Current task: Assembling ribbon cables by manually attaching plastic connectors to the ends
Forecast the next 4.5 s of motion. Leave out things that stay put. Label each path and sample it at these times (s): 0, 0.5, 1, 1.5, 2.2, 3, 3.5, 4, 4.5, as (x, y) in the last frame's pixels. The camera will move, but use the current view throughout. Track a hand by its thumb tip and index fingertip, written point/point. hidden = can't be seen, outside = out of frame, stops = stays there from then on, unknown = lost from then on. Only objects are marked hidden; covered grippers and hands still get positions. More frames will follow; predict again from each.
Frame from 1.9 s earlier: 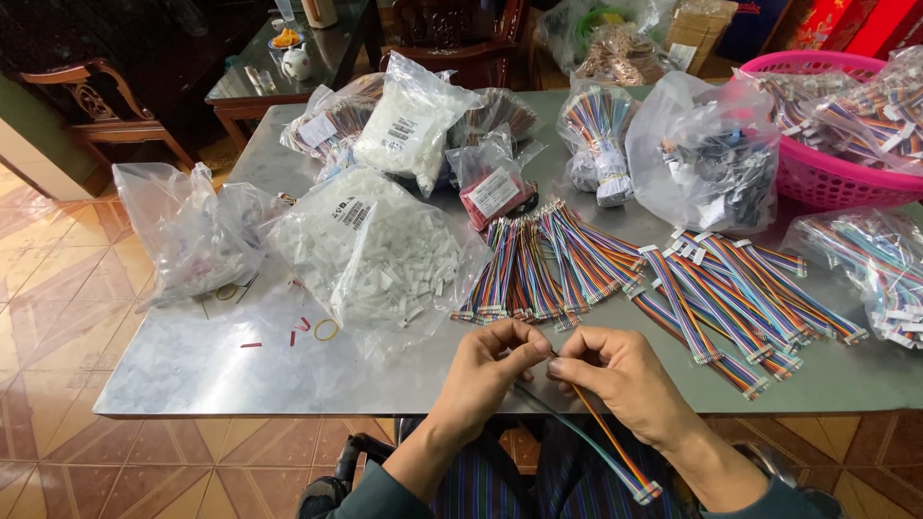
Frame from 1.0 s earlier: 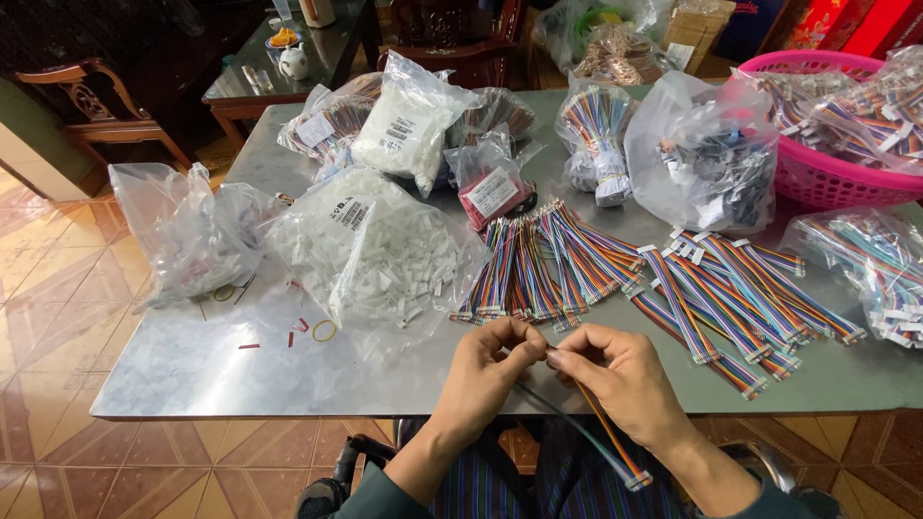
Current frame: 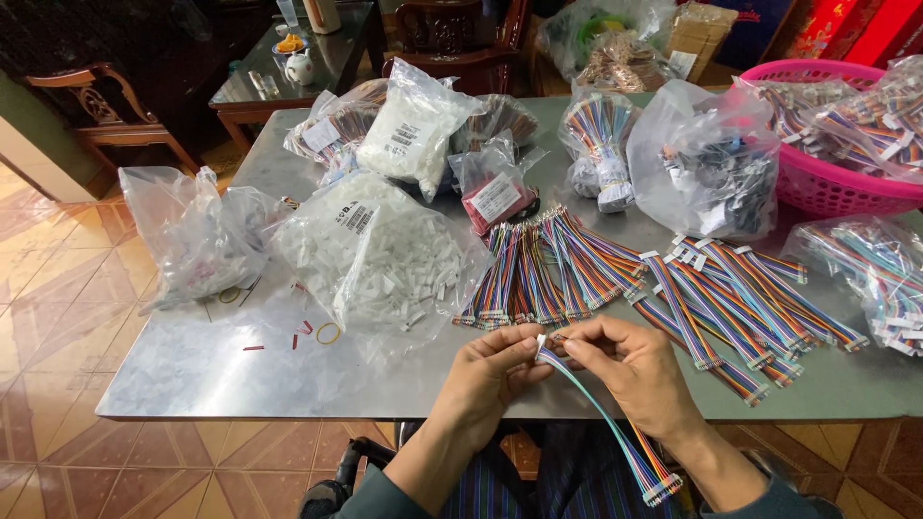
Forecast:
rainbow ribbon cable: (610, 414) (603, 414) (606, 418) (603, 422) (609, 418) (605, 413) (602, 414) (592, 398) (692, 306)
right hand: (566, 345)/(558, 346) (560, 349)/(558, 357) (561, 347)/(561, 355) (559, 352)/(560, 359) (556, 351)/(557, 362) (559, 349)/(560, 364) (555, 351)/(557, 364) (549, 365)/(544, 365) (626, 284)/(635, 270)

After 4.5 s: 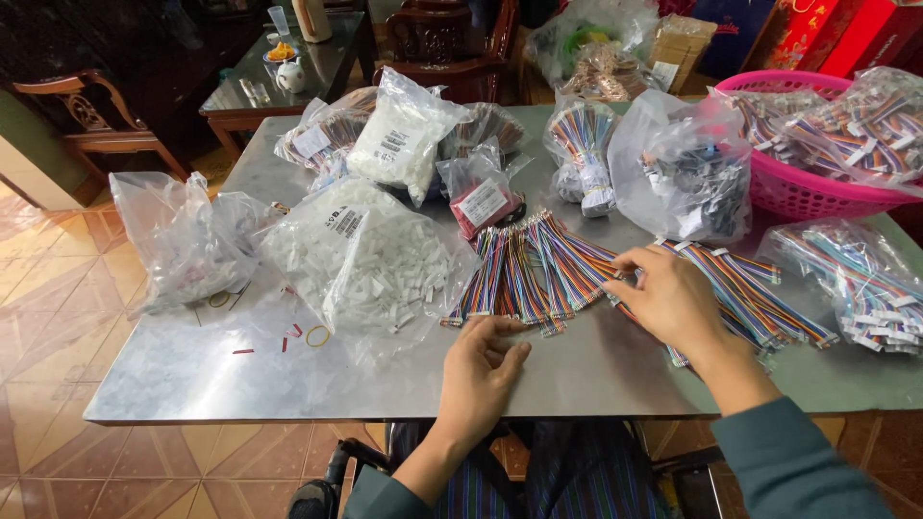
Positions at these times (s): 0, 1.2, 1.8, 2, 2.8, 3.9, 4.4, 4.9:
rainbow ribbon cable: hidden (526, 332) (540, 338) (548, 330) (568, 350) (577, 392) (564, 417) (564, 404)
left hand: (524, 347)/(525, 334) (536, 373)/(523, 377) (536, 377)/(529, 385) (540, 380)/(535, 393) (559, 404)/(549, 409) (552, 370)/(547, 357) (534, 354)/(530, 363) (520, 342)/(517, 352)
right hand: (607, 286)/(615, 273) (546, 344)/(525, 355) (541, 356)/(538, 365) (530, 371)/(523, 366) (547, 354)/(549, 352) (552, 349)/(564, 360) (526, 372)/(539, 391) (527, 360)/(521, 365)

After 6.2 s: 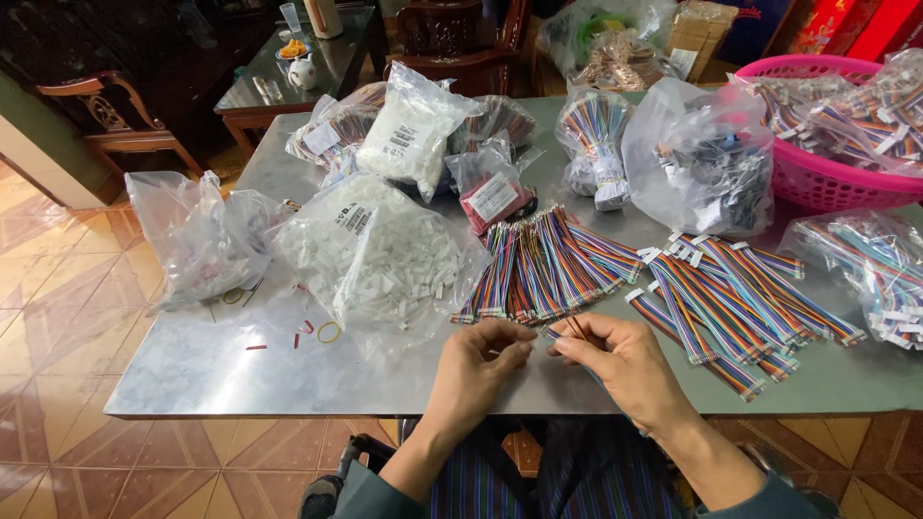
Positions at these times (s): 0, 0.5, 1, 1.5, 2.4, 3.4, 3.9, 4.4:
rainbow ribbon cable: (594, 375) (589, 373) (585, 376) (586, 376) (609, 401) (593, 385) stops
small white plastic connector: hidden (520, 332) (533, 339) (536, 339) (547, 352) (539, 344) stops
right hand: (556, 340)/(563, 355) (556, 345)/(563, 361) (551, 352)/(557, 367) (551, 353)/(551, 365) (560, 355)/(561, 370) (545, 363)/(551, 374) stops

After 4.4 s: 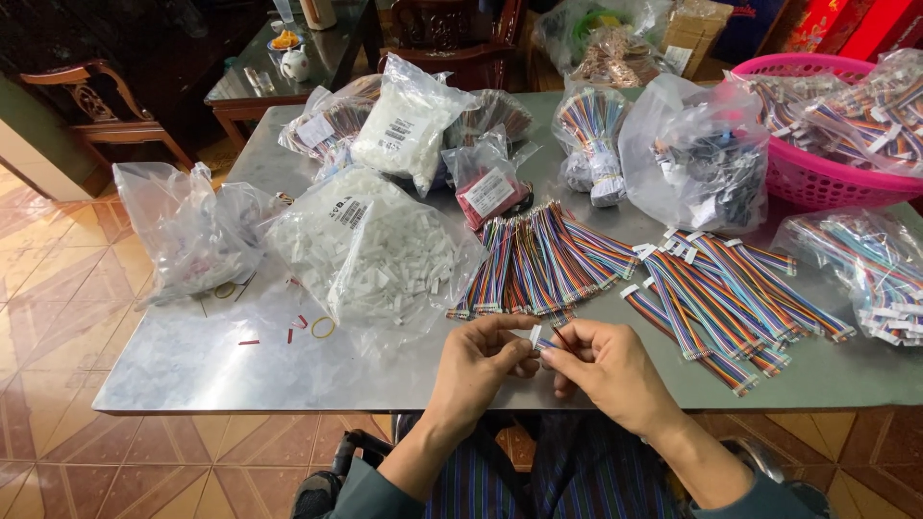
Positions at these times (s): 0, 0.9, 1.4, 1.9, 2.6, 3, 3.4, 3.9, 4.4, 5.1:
rainbow ribbon cable: (588, 375) (582, 374) (579, 380) (590, 388) (589, 365) (548, 322) (577, 367) (578, 419) (579, 406) (596, 428)
small white plastic connector: (535, 336) (535, 337) (538, 334) (537, 336) (577, 288) (528, 252) (566, 287) (537, 343) (534, 345) (530, 348)
left hand: (530, 342)/(540, 327) (527, 343)/(539, 329) (536, 334)/(534, 354) (530, 333)/(528, 353) (571, 377)/(571, 373) (567, 381)/(560, 400) (596, 427)/(589, 438) (560, 355)/(548, 332) (544, 345)/(539, 353) (526, 344)/(522, 332)
right hand: (542, 354)/(550, 364) (543, 350)/(541, 363) (542, 348)/(538, 363) (540, 348)/(542, 359) (576, 311)/(580, 317) (550, 370)/(548, 369) (578, 328)/(579, 327) (546, 358)/(565, 377) (545, 357)/(539, 366) (554, 359)/(556, 371)

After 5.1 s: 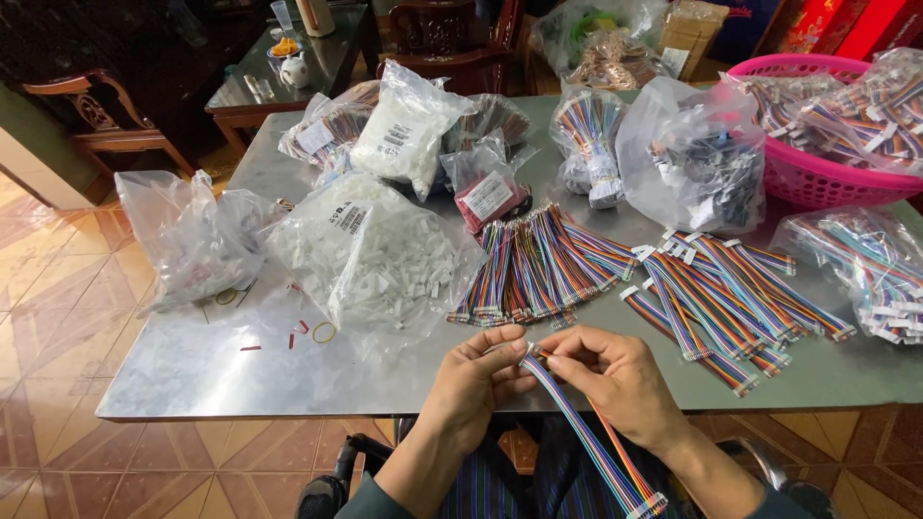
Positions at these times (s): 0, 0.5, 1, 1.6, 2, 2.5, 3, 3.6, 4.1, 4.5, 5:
rainbow ribbon cable: (594, 430) (594, 430) (600, 430) (597, 432) (587, 425) (587, 412) (593, 415) (593, 421) (679, 337) (710, 354) (710, 354)
small white plastic connector: (528, 350) (528, 349) (537, 347) (540, 349) (533, 346) (535, 346) (535, 347) (544, 349) (609, 286) (641, 301) (641, 301)
left hand: (523, 346)/(520, 334) (524, 344)/(519, 337) (535, 358)/(536, 342) (541, 360)/(537, 346) (538, 353)/(535, 343) (539, 355)/(537, 341) (538, 354)/(536, 343) (543, 356)/(538, 346) (539, 344)/(536, 330) (538, 347)/(540, 345) (538, 348)/(541, 345)
right hand: (552, 361)/(554, 373) (549, 359)/(550, 372) (553, 354)/(556, 371) (561, 356)/(565, 378) (553, 357)/(550, 367) (554, 355)/(559, 369) (550, 356)/(552, 374) (549, 356)/(557, 373) (628, 302)/(626, 299) (614, 263)/(611, 249) (594, 240)/(593, 235)

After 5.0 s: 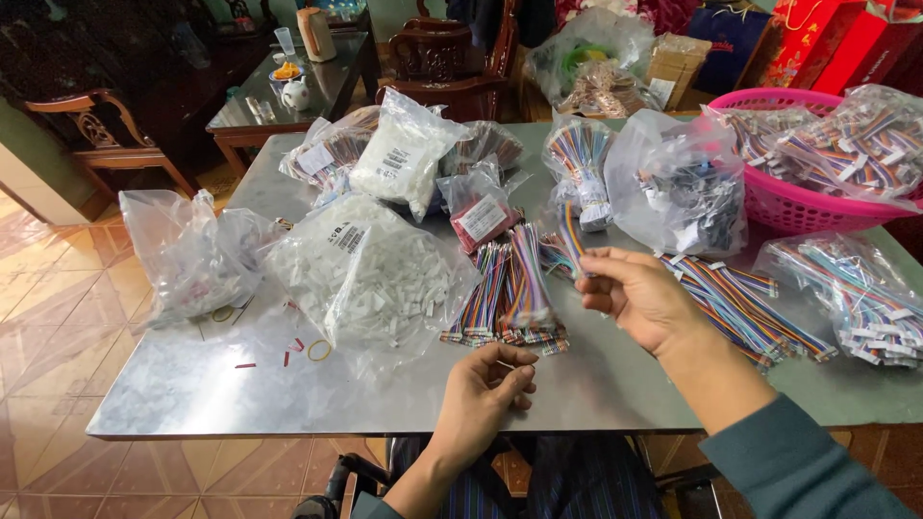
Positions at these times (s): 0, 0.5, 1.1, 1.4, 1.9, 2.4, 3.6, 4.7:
rainbow ribbon cable: (554, 251) (550, 320) (541, 327) (551, 339) (567, 342) (578, 361) (561, 444) (579, 408)
left hand: (531, 368)/(533, 365) (541, 381)/(540, 379) (532, 389)/(533, 407) (535, 390)/(536, 409) (542, 405)/(542, 418) (553, 421)/(554, 431) (532, 372)/(531, 379) (412, 321)/(404, 295)
right hand: (584, 263)/(583, 259) (545, 371)/(547, 368) (533, 388)/(533, 395) (546, 386)/(553, 397) (534, 390)/(544, 402) (554, 364)/(560, 368) (524, 390)/(538, 410) (543, 368)/(542, 374)

